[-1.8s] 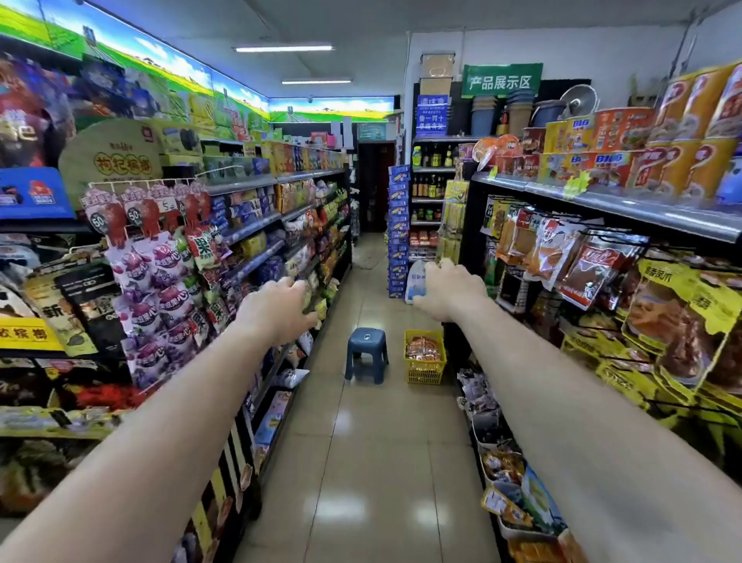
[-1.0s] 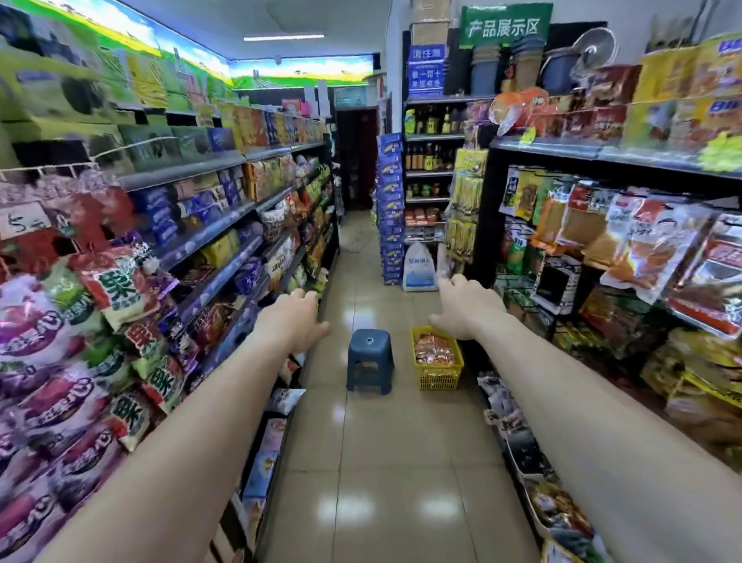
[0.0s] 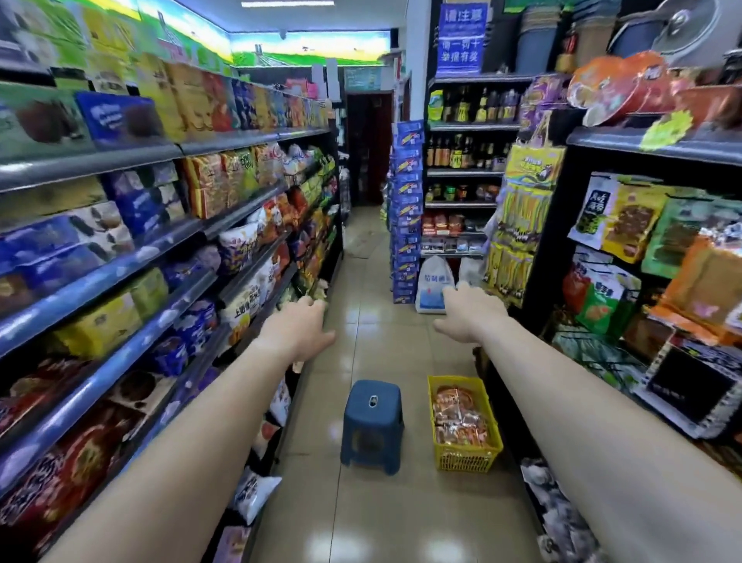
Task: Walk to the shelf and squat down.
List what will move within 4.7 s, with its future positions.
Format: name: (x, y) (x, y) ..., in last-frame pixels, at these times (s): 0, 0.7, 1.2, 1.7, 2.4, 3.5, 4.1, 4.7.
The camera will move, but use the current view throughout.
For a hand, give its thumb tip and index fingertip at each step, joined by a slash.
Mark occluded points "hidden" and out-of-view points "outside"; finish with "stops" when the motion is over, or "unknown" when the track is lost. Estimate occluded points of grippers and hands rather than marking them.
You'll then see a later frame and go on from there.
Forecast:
left hand: (336, 329)/(323, 303) (357, 251)/(349, 239) (356, 227)/(351, 219) (359, 209)/(356, 203) (410, 190)/(406, 186) (456, 186)/(465, 183) (498, 211)/(513, 208) (521, 300)/(533, 298)
right hand: (434, 323)/(447, 302) (417, 250)/(425, 242) (413, 225)/(420, 220) (397, 205)/(403, 202) (438, 188)/(444, 185) (468, 184)/(482, 181) (508, 217)/(530, 213) (534, 311)/(550, 321)

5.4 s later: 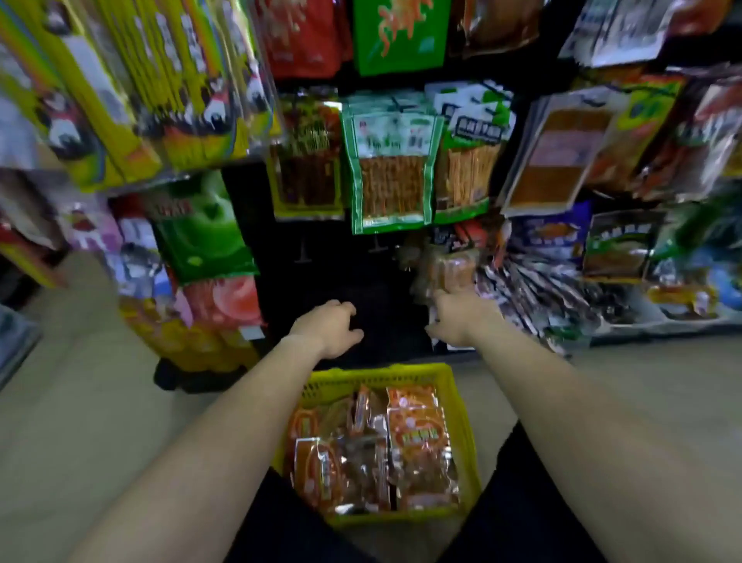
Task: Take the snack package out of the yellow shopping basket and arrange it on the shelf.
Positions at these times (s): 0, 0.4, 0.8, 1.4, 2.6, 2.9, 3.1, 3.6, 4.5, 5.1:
orange snack packet: (419, 447) (419, 447) (419, 447) (418, 449) (381, 374) (381, 352) (386, 349) (384, 346) (376, 358) (374, 361)
orange snack packet: (413, 398) (413, 398) (413, 398) (414, 404) (338, 367) (342, 347) (349, 341) (374, 345) (375, 358) (373, 361)
left hand: (363, 330)/(351, 308) (361, 425)/(349, 402) (373, 413)/(362, 390) (397, 397)/(395, 394) (319, 337)/(324, 342) (336, 327)/(341, 332) (344, 323)/(349, 329) (370, 343)/(358, 321) (361, 333)/(360, 325) (358, 333)/(357, 327)
right hand: (427, 327)/(440, 302) (417, 415)/(427, 391) (410, 434)/(413, 403) (431, 430)/(422, 419) (388, 346)/(391, 346) (388, 331)/(392, 329) (388, 327)/(395, 323) (387, 322)/(393, 324) (383, 329)/(392, 330) (378, 332)/(381, 336)

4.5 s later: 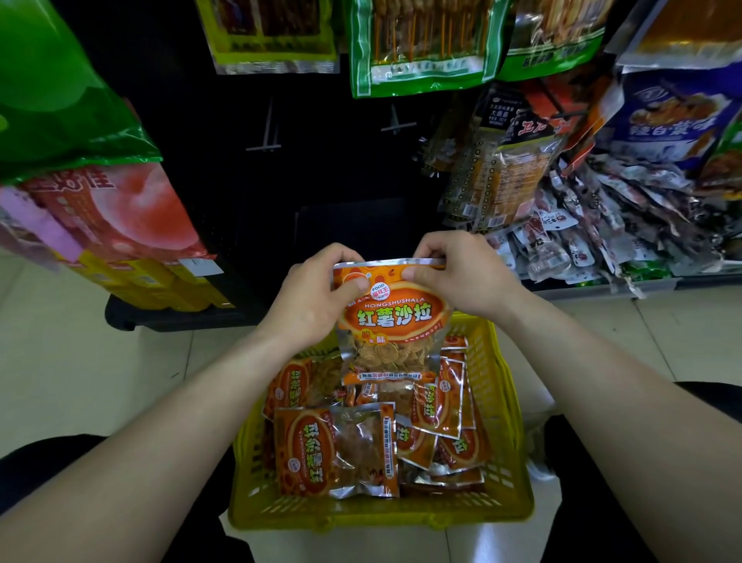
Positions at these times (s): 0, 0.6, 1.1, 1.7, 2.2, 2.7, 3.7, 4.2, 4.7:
orange snack packet: (391, 322) (386, 326) (373, 326) (383, 236) (324, 196) (331, 186) (330, 194) stops
orange snack packet: (388, 319) (384, 324) (369, 325) (379, 233) (321, 192) (320, 144) stops
orange snack packet: (336, 450) (336, 450) (336, 450) (336, 450) (336, 450) (336, 450) (336, 450) (337, 448) (334, 404)
left hand: (366, 275)/(363, 262) (361, 274)/(359, 263) (351, 279)/(349, 271) (323, 277)/(323, 265) (333, 236)/(327, 209) (336, 231)/(330, 205) (361, 413)/(342, 383) (340, 423)/(337, 390) (317, 378)/(313, 384)
right hand: (402, 268)/(417, 270) (394, 274)/(399, 279) (384, 287)/(390, 290) (389, 203)/(390, 197) (331, 171)/(329, 164) (370, 198)/(375, 168) (427, 424)/(433, 391) (422, 426)/(453, 382) (412, 417)/(434, 378)

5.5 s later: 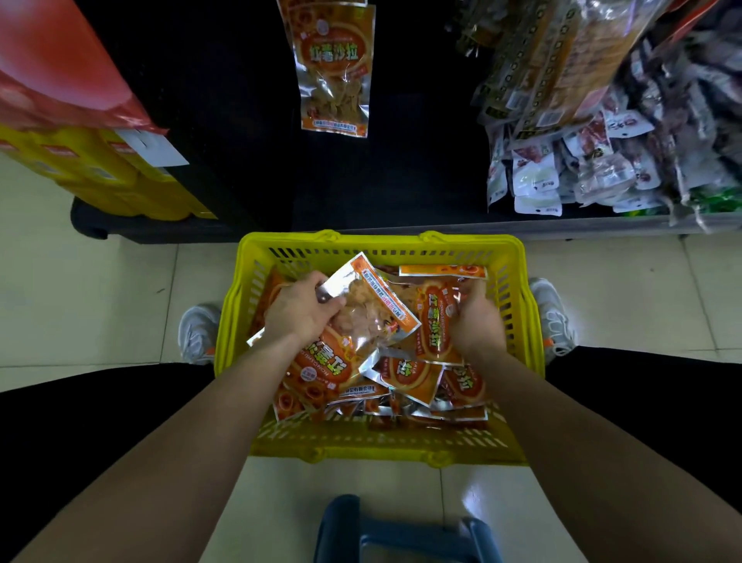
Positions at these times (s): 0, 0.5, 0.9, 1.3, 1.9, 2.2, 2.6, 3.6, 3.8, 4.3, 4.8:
orange snack packet: (344, 330) (335, 326) (313, 328) (308, 334) (359, 267) (337, 240) (307, 247) (379, 250) (384, 260) (388, 267) (370, 266)
orange snack packet: (429, 319) (433, 299) (467, 294) (468, 378) (486, 270) (487, 283) (456, 271) (419, 285) (399, 283) (391, 276) (370, 274)
left hand: (345, 294)/(329, 284) (334, 289)/(334, 276) (336, 273)/(329, 271) (354, 268)/(337, 260) (299, 261)/(293, 251) (280, 207)/(266, 181) (315, 215)/(310, 207) (365, 232)/(346, 244) (362, 225)/(366, 221) (352, 222)/(372, 201) (334, 210)/(349, 194)
right hand: (458, 317)/(461, 291) (469, 272)/(455, 265) (461, 227)/(449, 228) (405, 264)/(404, 265) (448, 213)/(451, 218) (465, 234)/(463, 229) (452, 245)/(460, 246) (405, 228)/(443, 224) (396, 229)/(430, 226) (385, 215)/(400, 213) (400, 211)/(390, 200)

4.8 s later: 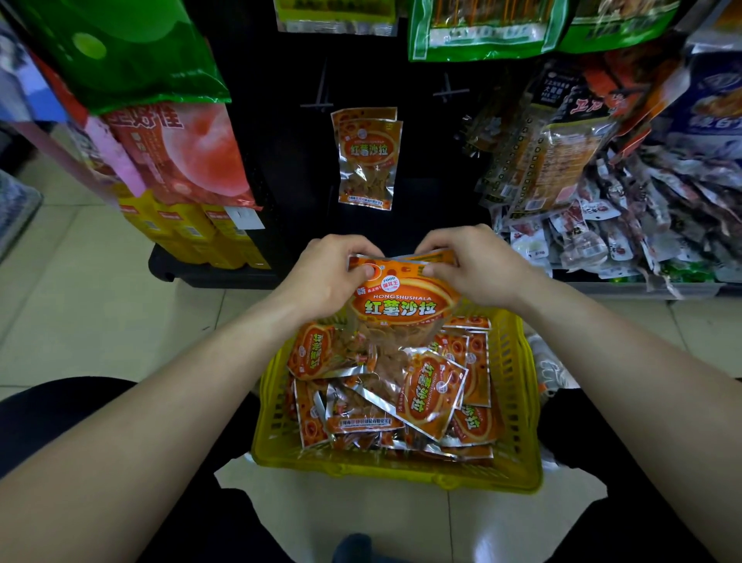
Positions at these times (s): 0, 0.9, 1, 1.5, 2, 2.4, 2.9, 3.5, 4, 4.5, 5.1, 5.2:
orange snack packet: (400, 302) (402, 305) (401, 307) (391, 305) (395, 244) (389, 197) (365, 167) stops
orange snack packet: (401, 305) (404, 309) (403, 310) (393, 307) (397, 246) (390, 199) (364, 168) stops
orange snack packet: (412, 387) (412, 387) (412, 387) (412, 387) (412, 387) (412, 387) (412, 387) (412, 387) (412, 387) (412, 387) (444, 353) (442, 351)
orange snack packet: (330, 348) (330, 348) (330, 348) (330, 348) (330, 348) (330, 348) (330, 348) (330, 348) (330, 348) (330, 348) (362, 374) (358, 378)
left hand: (374, 264)/(385, 254) (384, 266)/(392, 260) (383, 265)/(391, 261) (381, 263)/(391, 261) (336, 251)/(322, 216) (369, 244)/(367, 223) (375, 217)/(370, 187) (375, 227)/(367, 200) (370, 345)/(362, 322) (376, 383)/(372, 339) (363, 386)/(365, 350) (342, 390)/(337, 348)
right hand: (420, 267)/(413, 259) (414, 258)/(421, 265) (413, 259)/(420, 267) (401, 269)/(403, 268) (411, 215)/(405, 208) (401, 173)/(397, 165) (382, 155)/(385, 129) (419, 227)/(425, 200) (444, 334)/(446, 306) (442, 397)/(458, 361) (469, 326)/(464, 316) (462, 321)/(456, 309)

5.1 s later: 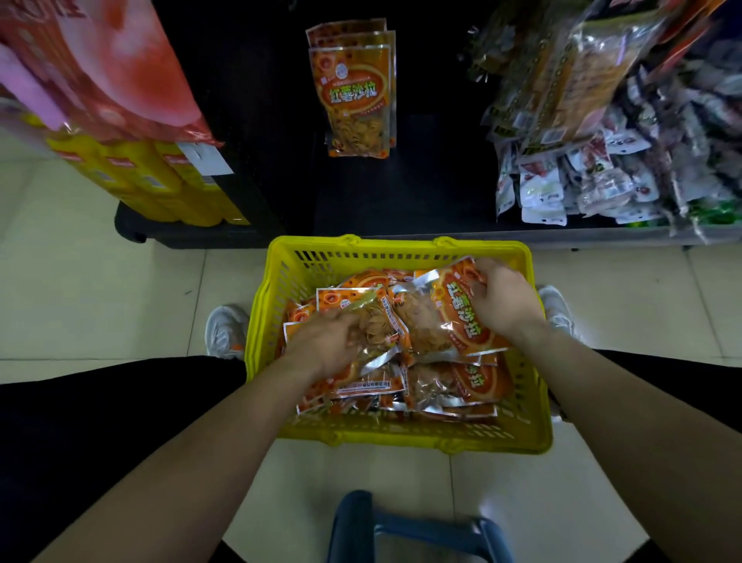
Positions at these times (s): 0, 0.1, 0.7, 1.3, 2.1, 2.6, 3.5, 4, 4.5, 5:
orange snack packet: (446, 311) (444, 309) (435, 288) (436, 281) (394, 238) (384, 224) (396, 238) (389, 236) (377, 231) (405, 142)
orange snack packet: (357, 337) (353, 340) (354, 354) (321, 290) (375, 199) (391, 215) (395, 235) (388, 235) (376, 230) (405, 142)
left hand: (359, 350)/(360, 311) (336, 354)/(329, 309) (334, 374)/(322, 312) (339, 268)/(334, 261) (374, 222)/(355, 207) (363, 180)/(366, 166) (356, 177)/(361, 153) (359, 191)/(363, 171) (345, 185)/(346, 154) (352, 220)/(350, 194)
right hand: (475, 281)/(469, 270) (467, 276)/(460, 263) (462, 276)/(461, 266) (451, 268)/(453, 264) (400, 209)/(424, 203) (410, 192)/(405, 123) (416, 157)/(431, 171) (413, 171)/(431, 185) (383, 184)/(391, 190) (419, 94)/(422, 103)

